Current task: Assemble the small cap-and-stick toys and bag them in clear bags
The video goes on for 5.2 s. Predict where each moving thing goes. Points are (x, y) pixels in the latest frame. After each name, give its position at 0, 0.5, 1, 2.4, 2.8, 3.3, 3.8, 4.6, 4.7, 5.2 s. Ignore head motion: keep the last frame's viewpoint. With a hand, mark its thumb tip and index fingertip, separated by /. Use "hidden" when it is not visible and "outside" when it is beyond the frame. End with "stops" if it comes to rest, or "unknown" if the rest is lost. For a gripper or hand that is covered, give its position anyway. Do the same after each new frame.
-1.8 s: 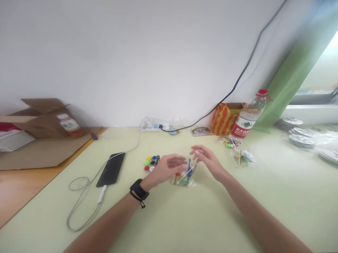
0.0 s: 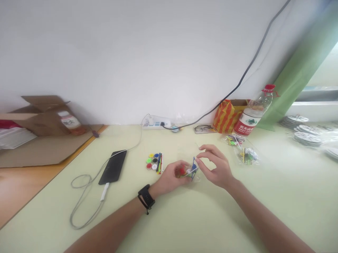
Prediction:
clear bag of colorful caps and sticks: (187, 171) (188, 170) (189, 168) (188, 165) (189, 165) (189, 164) (189, 165) stops
left hand: (194, 180)/(193, 169) (191, 179)/(192, 171) (191, 176)/(192, 169) (188, 174)/(190, 167) (186, 172)/(188, 167) (187, 170)/(188, 165) (185, 170)/(189, 166) (189, 171)/(190, 164) (189, 171)/(190, 164) (192, 179)/(191, 166)
right hand: (199, 160)/(197, 160) (197, 163)/(196, 160) (198, 158)/(203, 164) (208, 154)/(203, 153) (207, 156)/(203, 155) (207, 155)/(202, 155) (203, 160)/(199, 160) (201, 158)/(200, 160) (203, 156)/(203, 159) (204, 155)/(201, 155)

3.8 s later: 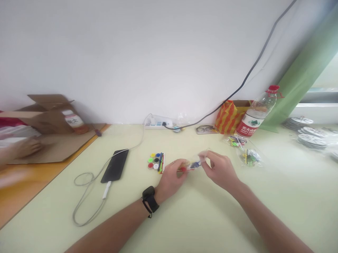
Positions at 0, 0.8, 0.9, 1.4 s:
left hand: (187, 171)/(190, 166) (190, 171)/(191, 165) (191, 172)/(192, 165) (193, 179)/(192, 166)

